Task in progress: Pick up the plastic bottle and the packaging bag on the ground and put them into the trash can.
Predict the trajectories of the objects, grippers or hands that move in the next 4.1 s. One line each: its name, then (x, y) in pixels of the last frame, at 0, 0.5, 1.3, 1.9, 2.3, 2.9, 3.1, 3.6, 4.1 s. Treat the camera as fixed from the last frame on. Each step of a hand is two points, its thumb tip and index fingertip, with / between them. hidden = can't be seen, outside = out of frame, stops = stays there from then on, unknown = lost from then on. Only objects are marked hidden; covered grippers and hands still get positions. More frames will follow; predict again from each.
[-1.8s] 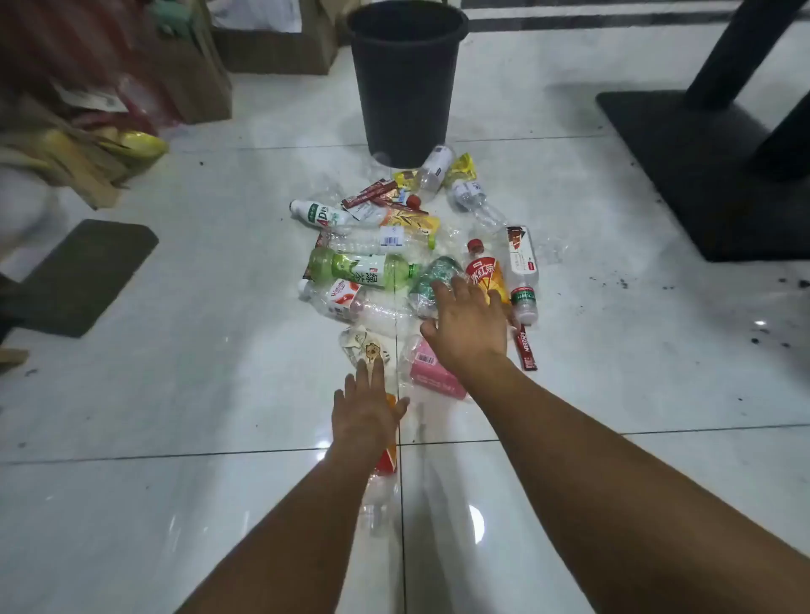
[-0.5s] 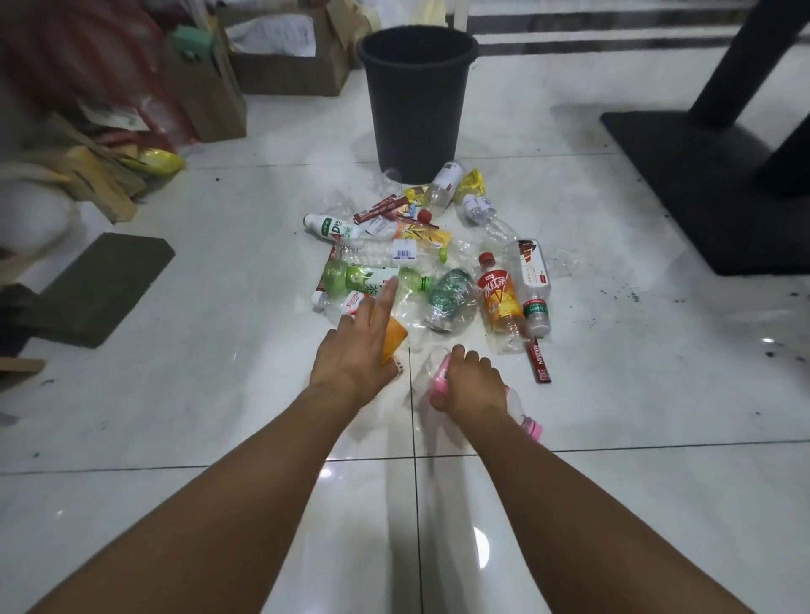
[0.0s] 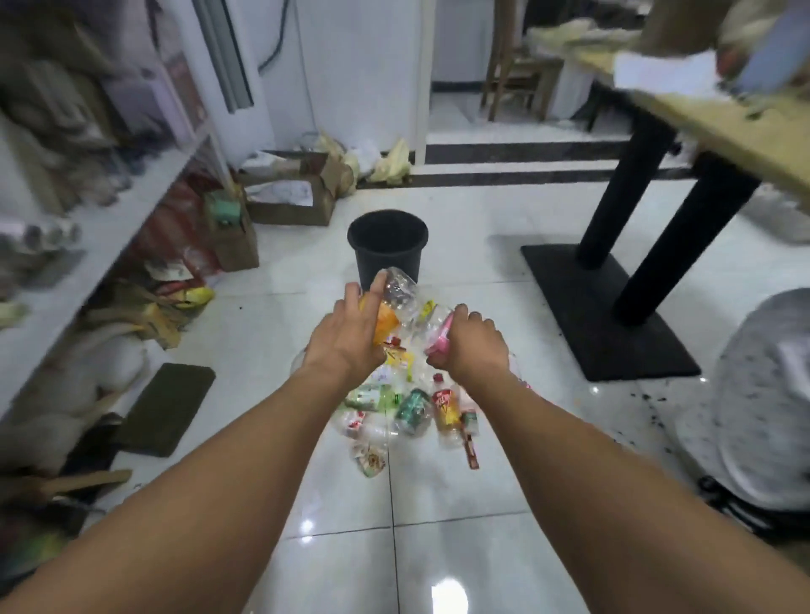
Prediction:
capless bottle with orange label: (385, 317) hidden outside outside outside outside (351, 71) (381, 190) (379, 243)
bottle with pink label: (440, 338) outside outside outside outside outside (394, 65) (407, 182) (398, 205)
left hand: (380, 343)/(380, 263) outside outside outside outside (331, 16)/outside (352, 93)/(341, 35) (389, 198)/(368, 161) (382, 230)/(365, 202)
right hand: (431, 347)/(458, 313) outside outside outside outside outside (382, 77)/(410, 62) (397, 190)/(420, 175) (389, 214)/(409, 196)

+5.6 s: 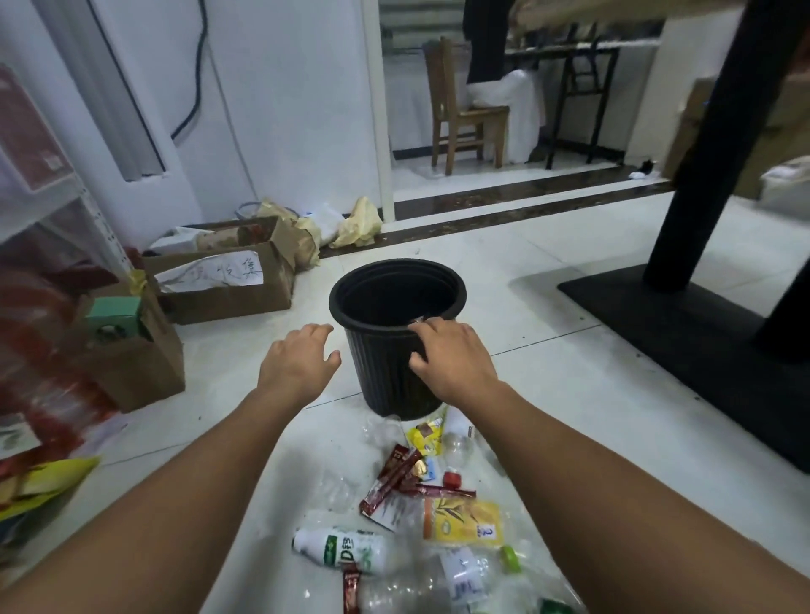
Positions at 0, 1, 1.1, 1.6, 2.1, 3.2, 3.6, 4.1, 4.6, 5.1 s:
clear water bottle with white cap and red-white label: outside outside outside outside outside outside outside outside outside (307, 501)
green plastic bottle: outside outside outside outside outside outside outside outside outside (469, 493)
left hand: (336, 344)/(329, 320) (439, 557)/(406, 510) (455, 578)/(422, 529) outside outside outside outside outside/(376, 613) outside/(347, 601) (388, 529)/(373, 454)
right hand: (413, 345)/(410, 316) (515, 524)/(501, 485) (528, 537)/(513, 494) outside/(526, 593) outside/(541, 571) outside/(478, 613) outside outside outside (479, 520)/(454, 469)

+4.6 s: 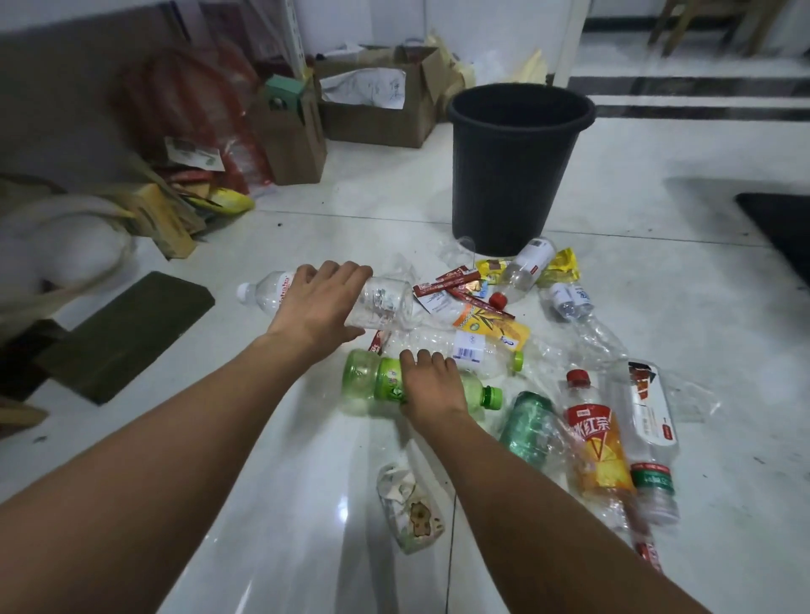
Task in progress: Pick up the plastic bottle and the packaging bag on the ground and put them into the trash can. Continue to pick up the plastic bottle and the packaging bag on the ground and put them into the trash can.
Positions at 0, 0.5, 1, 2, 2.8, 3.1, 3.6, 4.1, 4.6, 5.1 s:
clear water bottle with white cap and red-white label: (332, 297) (378, 164) (486, 8) outside hidden hidden hidden hidden hidden hidden
green plastic bottle: (416, 385) (500, 267) (605, 149) (655, 36) (602, 63) (567, 57) (485, 137) stops
left hand: (364, 325)/(369, 268) (411, 215)/(420, 152) (500, 96)/(510, 15) (546, 51)/(588, 1) (525, 103)/(525, 55) (498, 110)/(497, 88) (455, 135)/(457, 120) (460, 132)/(457, 113) (439, 168)/(437, 144) (463, 285)/(464, 261)
right hand: (415, 393)/(409, 353) (494, 273)/(492, 230) (605, 148)/(611, 102) (646, 17)/outside (596, 42)/outside (563, 41)/outside (513, 94)/(532, 57) (514, 107)/(521, 90) (496, 160)/(500, 141) (508, 282)/(521, 259)

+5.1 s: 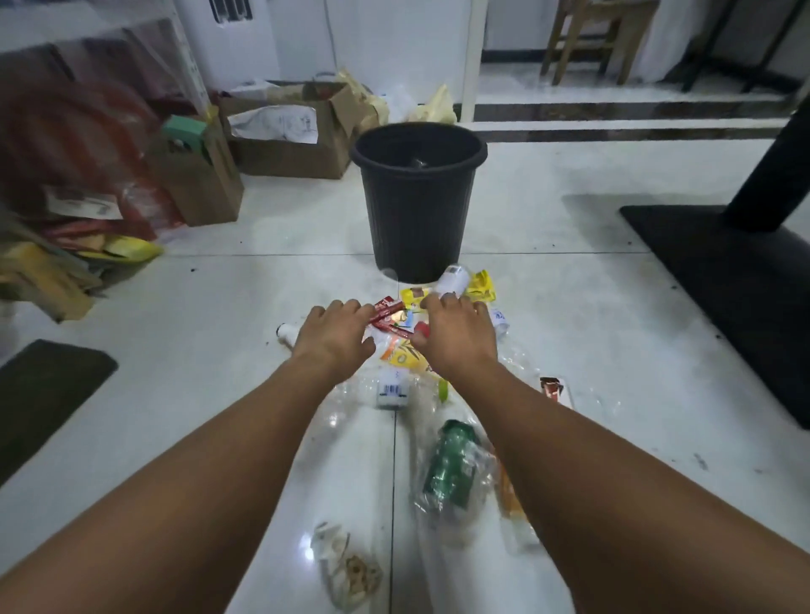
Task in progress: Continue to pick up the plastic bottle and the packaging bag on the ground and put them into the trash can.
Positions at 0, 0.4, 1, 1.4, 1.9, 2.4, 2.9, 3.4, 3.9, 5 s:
crumpled cartoon-print wrapper: (347, 566) (347, 566) (369, 578) hidden hidden hidden hidden (444, 143) (411, 124) hidden
clear plastic bag: (457, 484) (457, 484) (457, 484) (457, 484) (431, 467) (439, 430) (431, 274) (461, 172) (449, 131) (418, 130)
left hand: (374, 332)/(374, 307) (366, 446)/(360, 419) (381, 581)/(367, 555) (360, 460)/(376, 441) (357, 433)/(374, 415) (368, 423)/(372, 402) (394, 278)/(376, 268) (429, 113)/(418, 106) (393, 113)/(393, 99) (389, 138)/(386, 130)
right hand: (416, 325)/(428, 300) (406, 395)/(418, 363) (408, 406)/(419, 375) (427, 460)/(441, 410) (427, 482)/(442, 439) (467, 440)/(449, 403) (464, 281)/(452, 249) (517, 123)/(505, 94) (481, 93)/(484, 65) (420, 117)/(442, 96)

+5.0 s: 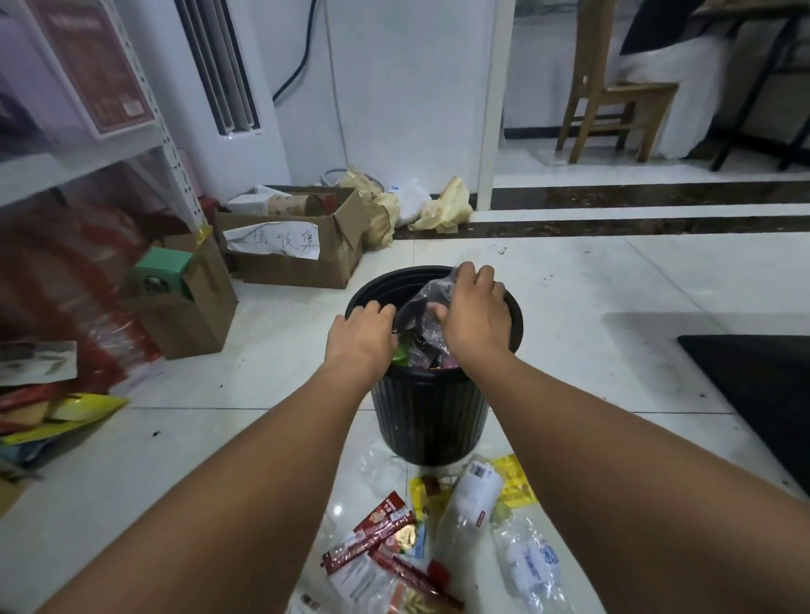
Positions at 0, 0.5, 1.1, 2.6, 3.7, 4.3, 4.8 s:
clear plastic bag: (432, 311) (427, 340) hidden hidden hidden hidden hidden
green soda can: outside outside outside outside outside (449, 605) (469, 362)
iced tea bottle with red cap: outside outside outside outside outside outside (662, 414)
left hand: (392, 325)/(390, 308) (399, 324)/(396, 307) (421, 320)/(405, 286) outside outside outside (546, 429)/(458, 299)
right hand: (434, 299)/(463, 271) (432, 271)/(458, 257) (586, 329)/(588, 298) outside outside outside (700, 497)/(730, 382)

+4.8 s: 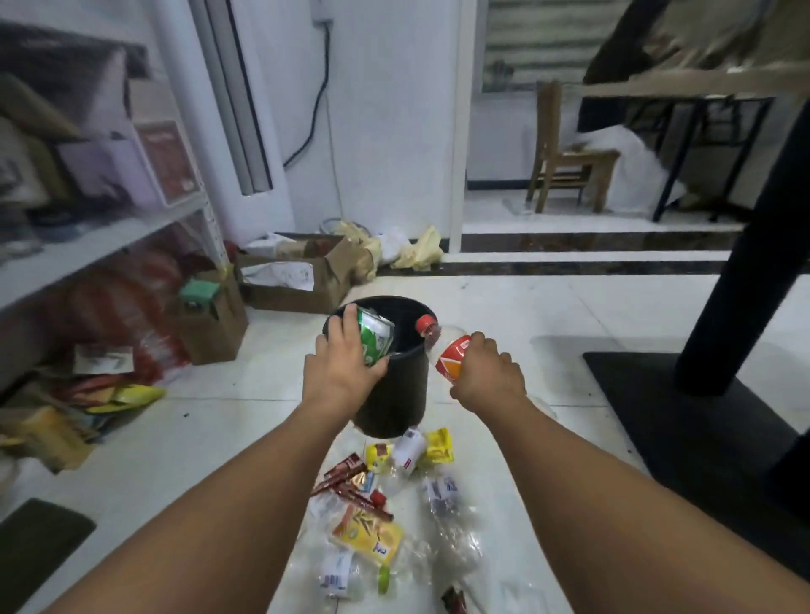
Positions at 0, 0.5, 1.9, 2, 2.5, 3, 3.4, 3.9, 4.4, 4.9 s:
green soda can: (371, 335) (372, 288) (370, 352) (370, 352) (370, 352) (370, 352) hidden hidden hidden hidden
iced tea bottle with red cap: (456, 358) (470, 275) (407, 288) (405, 291) (389, 301) (381, 339) stops
clear bottle with white, red and green label: (458, 600) (458, 600) (458, 600) (458, 600) (458, 600) (458, 600) (458, 600) (458, 600) (458, 600) outside
left hand: (385, 354)/(351, 300) (379, 317)/(354, 255) (361, 311)/(350, 297) (360, 310)/(351, 297) (352, 305)/(344, 292) (347, 302)/(342, 287) (360, 320)/(354, 299) (369, 400)/(359, 377) (413, 523)/(406, 493) outside/(496, 603)
right hand: (453, 386)/(475, 340) (477, 299)/(495, 247) (396, 301)/(413, 264) (391, 301)/(411, 266) (376, 307)/(393, 281) (380, 302)/(393, 282) (398, 317)/(408, 302) (428, 398)/(436, 381) (454, 488)/(461, 465) (492, 549)/(500, 524)

